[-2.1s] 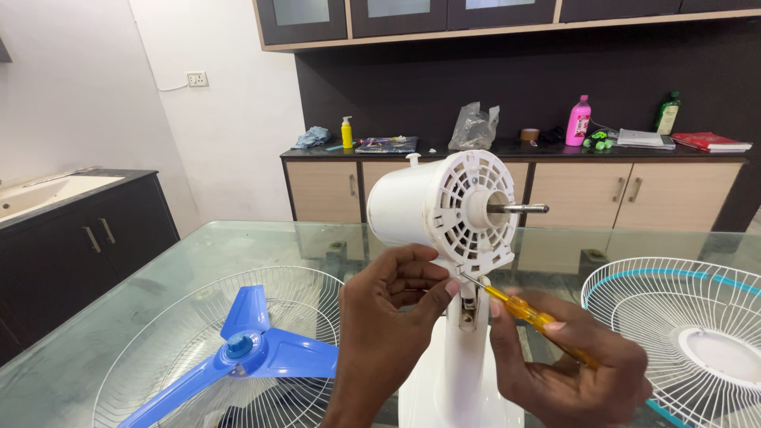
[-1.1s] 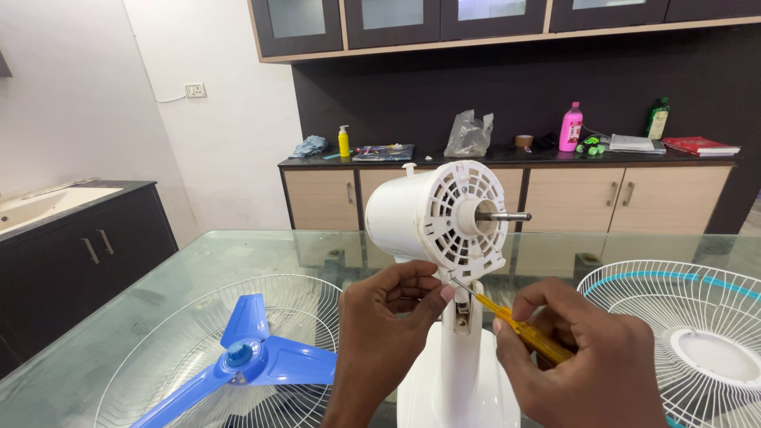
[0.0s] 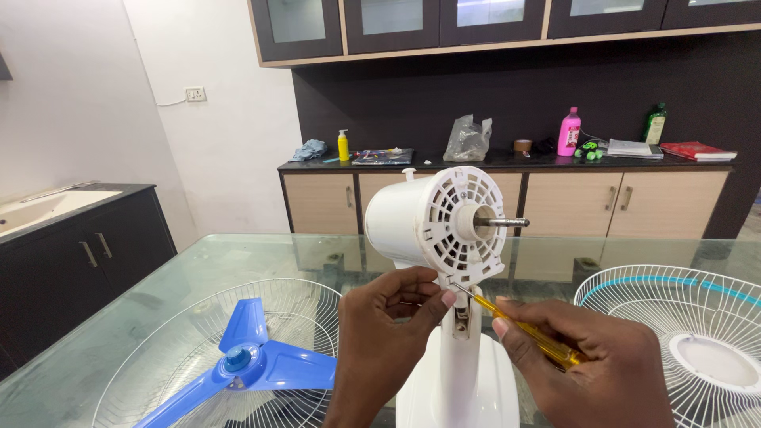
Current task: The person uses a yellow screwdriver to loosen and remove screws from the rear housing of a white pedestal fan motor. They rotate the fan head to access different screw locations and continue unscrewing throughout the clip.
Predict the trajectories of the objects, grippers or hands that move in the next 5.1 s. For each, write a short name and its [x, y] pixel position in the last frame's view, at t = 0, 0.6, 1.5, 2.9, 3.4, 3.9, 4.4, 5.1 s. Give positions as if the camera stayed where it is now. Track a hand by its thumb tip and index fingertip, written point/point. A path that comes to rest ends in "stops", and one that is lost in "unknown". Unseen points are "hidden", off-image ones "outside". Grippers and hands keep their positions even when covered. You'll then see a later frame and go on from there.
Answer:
yellow screwdriver: [518, 326] [513, 322] [519, 315] [494, 330] [479, 330] [476, 358] [472, 359] [468, 355]
left hand: [452, 296]/[435, 273] [448, 293]/[436, 279] [444, 290]/[440, 283] [449, 290]/[443, 284] [449, 292]/[441, 284] [464, 332]/[457, 336] [464, 325]/[470, 310] [462, 328]/[469, 331]
right hand: [501, 337]/[507, 318] [500, 336]/[502, 317] [497, 312]/[504, 306] [498, 346]/[506, 330] [472, 332]/[475, 364] [462, 350]/[470, 375] [466, 347]/[492, 333] [460, 291]/[486, 279]

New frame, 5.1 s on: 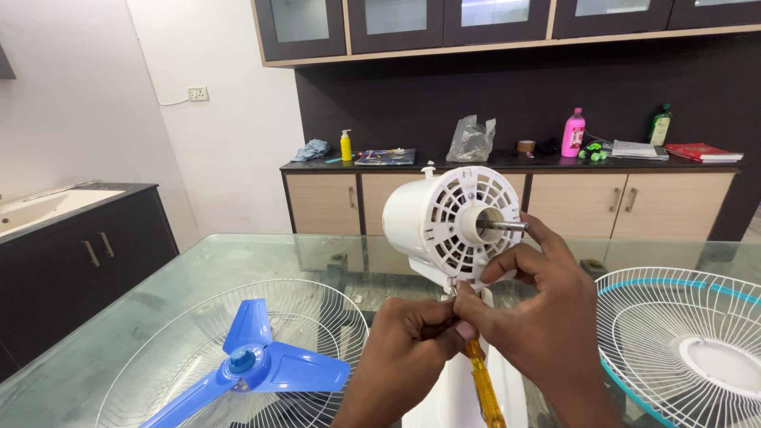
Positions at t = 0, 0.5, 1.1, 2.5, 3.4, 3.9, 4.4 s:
yellow screwdriver: [476, 357] [477, 356] [445, 383] [412, 294] [414, 293] [390, 303] [377, 280]
white fan motor head: [452, 224] [452, 224] [454, 226] [433, 222] [425, 224] [437, 226] [447, 227]
left hand: [469, 330]/[476, 333] [467, 332]/[474, 335] [452, 354]/[448, 363] [412, 298]/[439, 271] [411, 303]/[443, 282] [402, 326]/[422, 290] [383, 267]/[389, 259]
right hand: [468, 293]/[494, 281] [458, 293]/[493, 281] [449, 281]/[492, 270] [471, 286]/[501, 268] [471, 286]/[494, 266] [510, 282]/[504, 253] [509, 284]/[516, 245]

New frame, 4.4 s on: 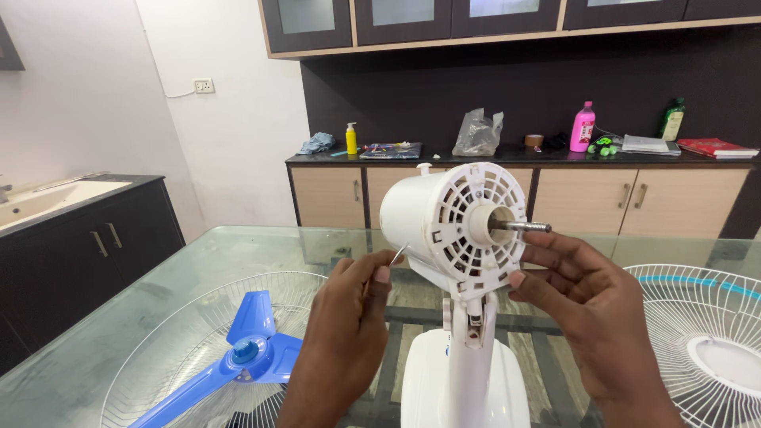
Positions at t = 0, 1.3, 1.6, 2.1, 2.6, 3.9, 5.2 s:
yellow screwdriver: [380, 276] [408, 277] [374, 278] [413, 291] [541, 270] [526, 200] [510, 210]
left hand: [387, 263]/[394, 255] [440, 267]/[421, 221] [425, 268]/[385, 225] [380, 271]/[396, 245] [428, 273]/[401, 231] [451, 251]/[386, 190] [449, 249]/[398, 188]
right hand: [517, 282]/[525, 242] [489, 271]/[507, 237] [502, 275]/[523, 240] [454, 330]/[476, 279] [581, 285]/[581, 259] [529, 216]/[571, 177] [509, 221]/[554, 198]

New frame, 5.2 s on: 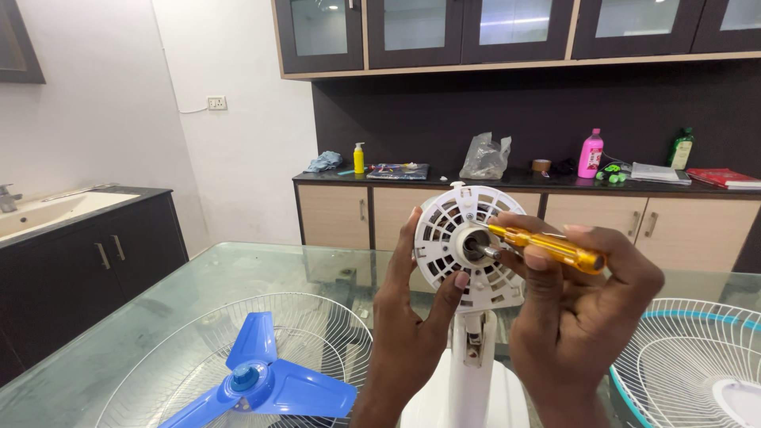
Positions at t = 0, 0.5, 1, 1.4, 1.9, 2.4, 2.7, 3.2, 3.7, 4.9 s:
yellow screwdriver: [535, 241] [534, 241] [531, 244] [527, 233] [534, 225] [529, 230] [538, 224] [532, 209] [525, 216] [537, 215]
right hand: [534, 253]/[581, 230] [538, 247]/[576, 226] [535, 249]/[561, 232] [512, 238]/[534, 213] [513, 227]/[548, 209] [517, 238]/[546, 214] [532, 237]/[577, 200] [510, 222]/[584, 189] [507, 220]/[552, 197] [539, 224]/[586, 196]

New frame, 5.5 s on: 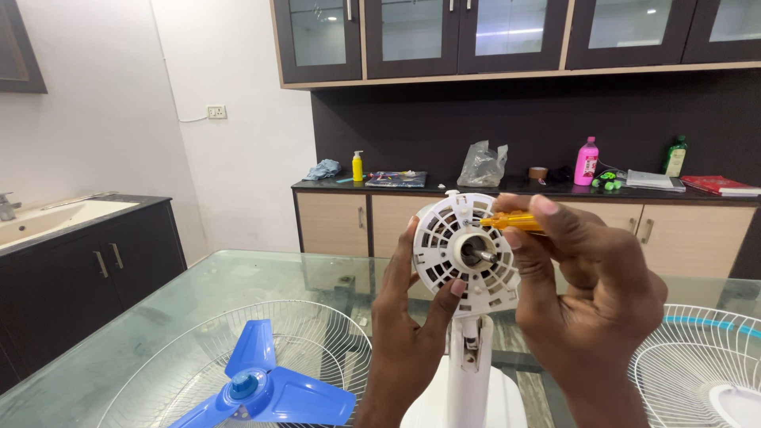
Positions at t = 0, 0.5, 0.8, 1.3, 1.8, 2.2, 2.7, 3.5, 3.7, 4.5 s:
right hand: [517, 232]/[541, 211] [523, 235]/[558, 213] [547, 230]/[589, 223] [525, 269]/[570, 236] [528, 228]/[576, 234] [529, 228]/[591, 242] [515, 230]/[566, 243] [525, 227]/[570, 234] [515, 233]/[553, 232] [505, 235]/[562, 218]

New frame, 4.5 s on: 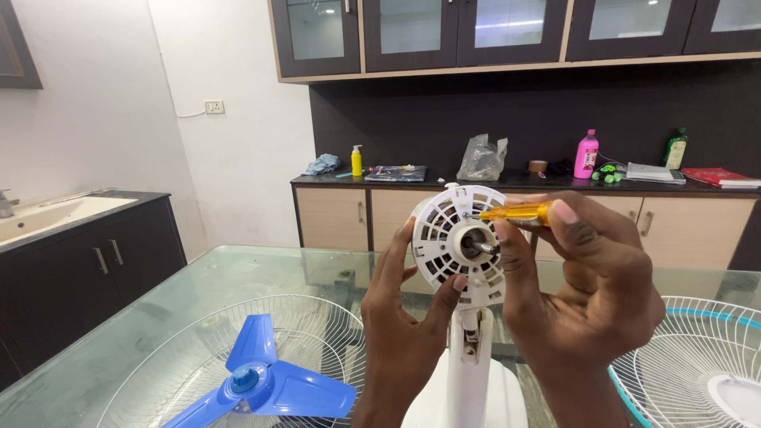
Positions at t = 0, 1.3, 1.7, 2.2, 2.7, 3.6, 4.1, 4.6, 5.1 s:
yellow screwdriver: [516, 214] [538, 211] [523, 213] [531, 216] [524, 215] [523, 213] [524, 215] [527, 213] [530, 213]
right hand: [505, 226]/[563, 208] [545, 217]/[598, 220] [524, 223]/[563, 216] [534, 223]/[585, 221] [522, 216]/[569, 218] [530, 211]/[570, 218] [530, 221]/[579, 222] [528, 215]/[584, 219] [522, 215]/[591, 215]

